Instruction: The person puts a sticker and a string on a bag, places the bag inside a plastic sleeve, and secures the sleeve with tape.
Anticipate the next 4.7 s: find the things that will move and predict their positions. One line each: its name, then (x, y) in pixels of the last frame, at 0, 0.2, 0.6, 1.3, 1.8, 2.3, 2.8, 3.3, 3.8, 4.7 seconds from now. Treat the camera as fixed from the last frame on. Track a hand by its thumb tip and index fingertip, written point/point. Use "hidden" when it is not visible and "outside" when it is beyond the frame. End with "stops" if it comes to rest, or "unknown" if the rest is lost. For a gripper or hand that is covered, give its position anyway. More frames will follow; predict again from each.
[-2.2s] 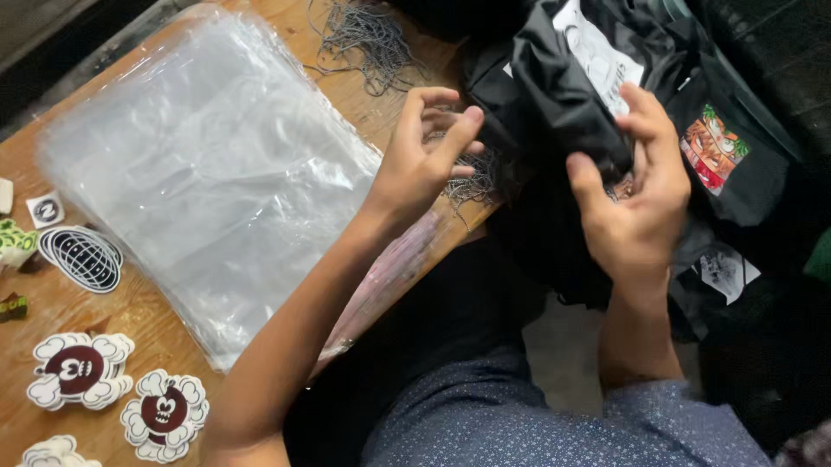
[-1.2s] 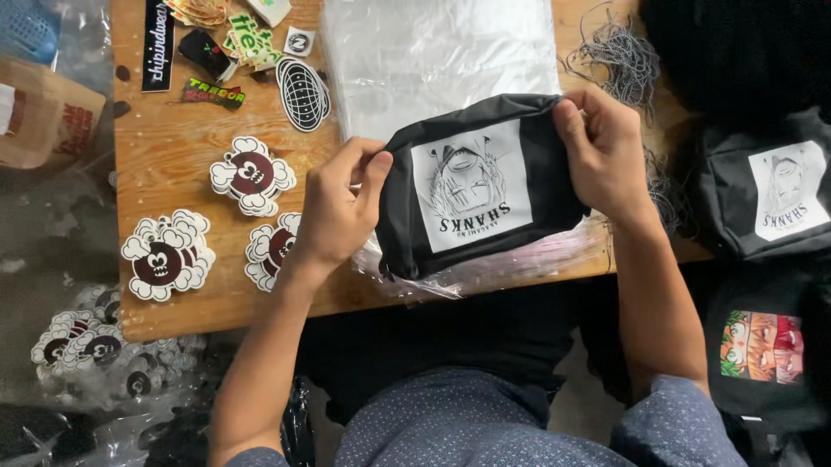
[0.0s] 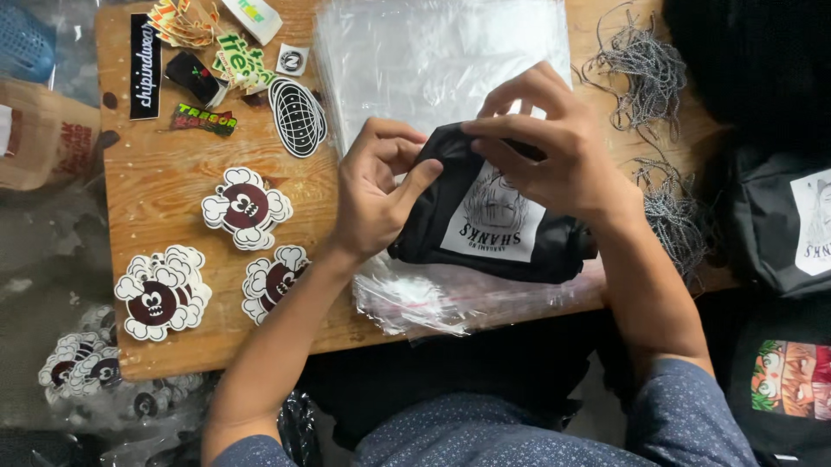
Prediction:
black pouch with Shanks print: (493, 208) (497, 210) (509, 204) (472, 137) (463, 160) (462, 147) (464, 137) (448, 177) (496, 196) (469, 179)
left hand: (438, 161)/(422, 142) (452, 172)/(441, 149) (434, 172)/(441, 170) (350, 122)/(343, 149) (375, 130)/(357, 145) (376, 135)/(357, 150) (369, 126)/(357, 143) (373, 112)/(351, 132) (539, 146)/(544, 92) (719, 229)/(715, 211)
right hand: (471, 139)/(463, 125) (492, 132)/(486, 130) (485, 115)/(475, 122) (578, 56)/(593, 83) (522, 96)/(550, 113) (439, 167)/(573, 21) (597, 53)/(604, 50) (589, 214)/(632, 241) (550, 295)/(580, 317) (683, 209)/(694, 200)

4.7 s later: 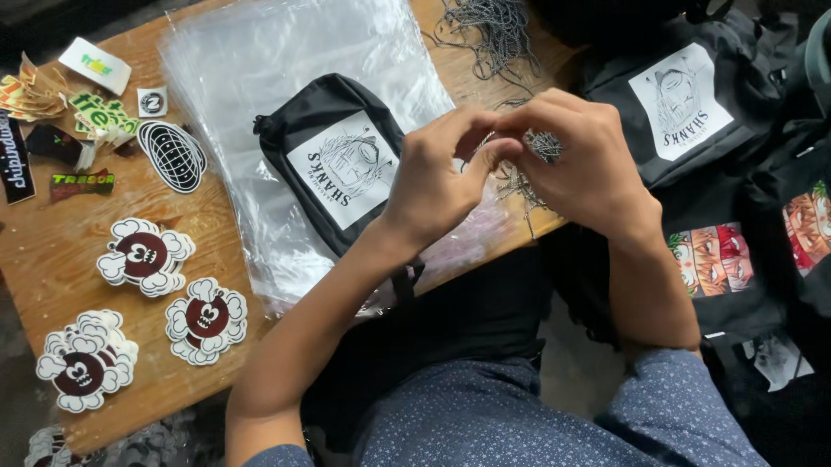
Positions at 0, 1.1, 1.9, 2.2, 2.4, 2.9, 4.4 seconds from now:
skull and crossbones tag: (206, 317) (206, 317) (178, 310) (156, 315) (114, 361) (275, 257) hidden
short grey string: (500, 134) (260, 211) (154, 259) (117, 275) (94, 286) (345, 231) (425, 221)
left hand: (518, 148)/(511, 132) (298, 323)/(308, 334) (118, 405)/(126, 394) (79, 412)/(74, 396) (121, 359)/(133, 342) (279, 265)/(274, 264) (388, 262)/(393, 250)
right hand: (496, 138)/(499, 128) (273, 226)/(258, 239) (184, 316)/(169, 282) (167, 309)/(168, 275) (116, 364)/(74, 309) (349, 241)/(363, 255) (471, 166)/(470, 159)

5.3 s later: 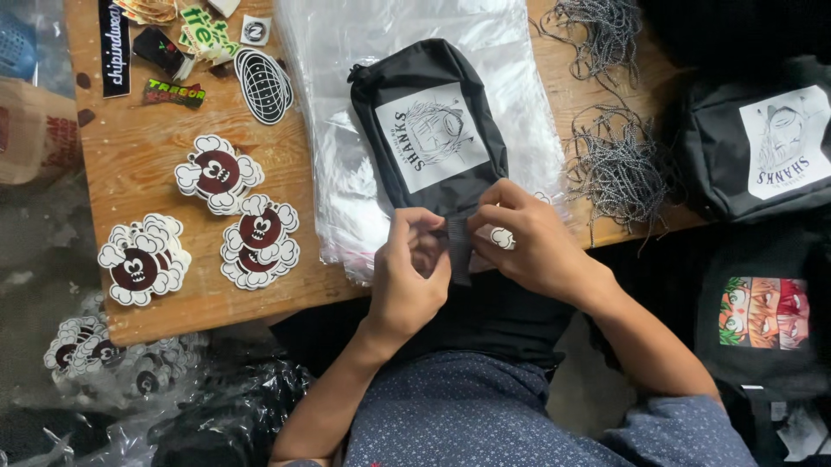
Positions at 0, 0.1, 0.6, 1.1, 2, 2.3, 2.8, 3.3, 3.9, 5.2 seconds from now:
skull and crossbones tag: (500, 236) (500, 239) (499, 229) (460, 250) stops
short grey string: (480, 221) (476, 224) (456, 236) (446, 242) (442, 229) (434, 226) (436, 227) (438, 229) hidden (449, 238)
left hand: (443, 254)/(433, 224) (443, 249)/(436, 227) (426, 245)/(426, 235) (425, 248)/(416, 256) (436, 224)/(444, 227) (437, 219)/(444, 225) (438, 228)/(441, 239) (437, 229)/(441, 235) (442, 235)/(439, 248) (449, 235)/(458, 234)
right hand: (472, 240)/(475, 232) (472, 242)/(476, 238) (517, 212)/(498, 218) (517, 197)/(536, 205) (451, 227)/(447, 227) (432, 218)/(437, 217) (426, 210)/(434, 220) (440, 230)/(438, 231) (445, 223)/(445, 225) (451, 232)/(462, 240)

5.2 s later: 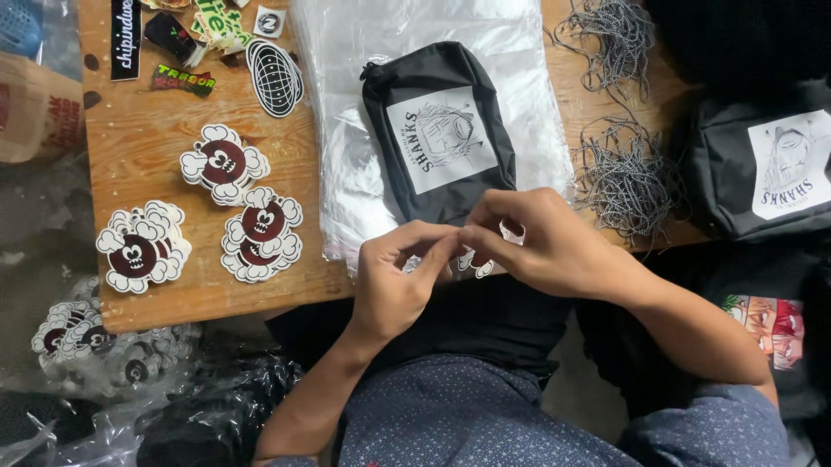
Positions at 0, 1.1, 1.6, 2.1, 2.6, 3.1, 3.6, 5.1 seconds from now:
black pouch with Shanks print: (439, 135) (439, 135) (439, 135) (439, 135) (439, 135) (439, 135) (439, 135) (489, 122)
skull and crossbones tag: (480, 256) (480, 256) (480, 256) (480, 256) (477, 247) (469, 239) (497, 244) (492, 158)
short grey string: (461, 240) hidden hidden (464, 235) (466, 225) (459, 218) (460, 218) (506, 220)
left hand: (461, 236)/(470, 236) (453, 215)/(452, 229) (450, 220)/(456, 232) (460, 227)/(461, 237) (455, 215)/(457, 225) (443, 213)/(446, 226) (452, 220)/(448, 228) (485, 151)/(469, 123)
right hand: (464, 234)/(473, 242) (464, 221)/(459, 226) (466, 214)/(467, 212) (465, 225)/(465, 228) (478, 215)/(476, 210) (478, 210)/(473, 209) (504, 238)/(507, 219) (531, 184)/(560, 160)

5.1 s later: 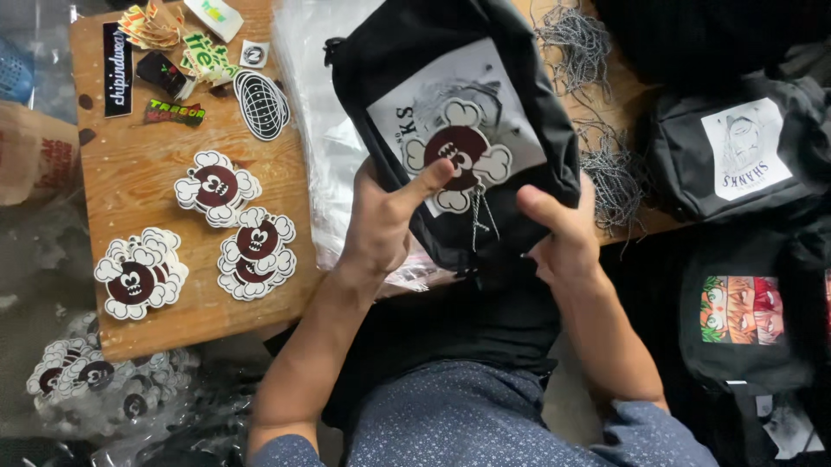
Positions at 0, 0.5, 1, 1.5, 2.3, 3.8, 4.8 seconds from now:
black pouch with Shanks print: (457, 130) (532, 156) (557, 239) (544, 270) (495, 174) (457, 51) (451, 66)
skull and crossbones tag: (456, 156) (539, 198) (568, 255) (557, 287) (502, 199) (453, 70) (445, 80)
short grey string: (482, 218) (548, 252) (594, 294) (591, 327) (519, 237) hidden hidden
clear plastic sleeve: (357, 143) (357, 143) (413, 141) (418, 132) (430, 130) (418, 115) (419, 127)
left hand: (457, 155)/(441, 133) (538, 249)/(508, 213) (415, 225)/(406, 215) (452, 165)/(441, 168) (480, 164)/(486, 165) (350, 195)/(364, 186) (340, 220)/(361, 205)
right hand: (501, 182)/(526, 159) (550, 197)/(581, 192) (590, 258)/(601, 228) (579, 288)/(578, 256) (509, 193)/(531, 188) (438, 67)/(439, 82) (481, 171)/(500, 151)

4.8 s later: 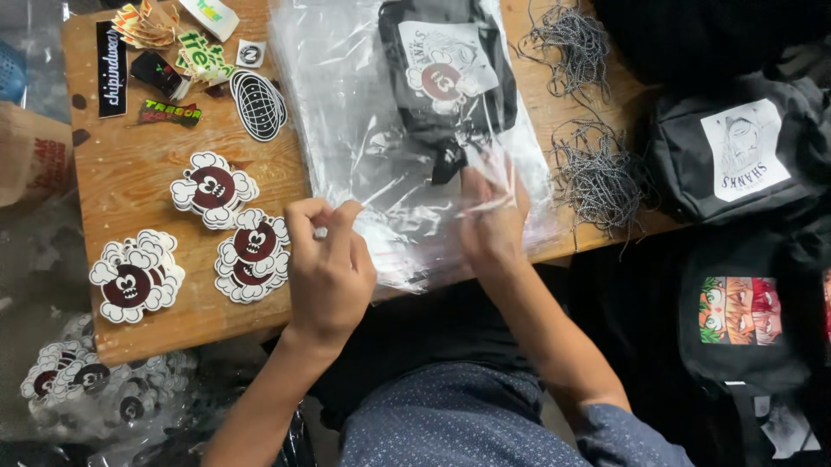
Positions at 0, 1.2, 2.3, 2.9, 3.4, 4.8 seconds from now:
black pouch with Shanks print: (448, 67) (445, 92) (447, 85) stops
skull and crossbones tag: (441, 82) (440, 117) hidden hidden hidden (453, 113)
small dark sticker: (160, 73) (160, 73) (160, 73) (157, 73) (209, 114) hidden
left hand: (336, 225)/(357, 209) (424, 140)/(404, 82) (114, 113)/(127, 110) (90, 133)/(102, 130) (151, 99)/(179, 122) (457, 183)/(462, 184)
right hand: (479, 174)/(497, 153) (429, 121)/(453, 45) (183, 96)/(170, 77) (175, 92)/(173, 93) (215, 115)/(200, 114) (435, 194)/(474, 126)

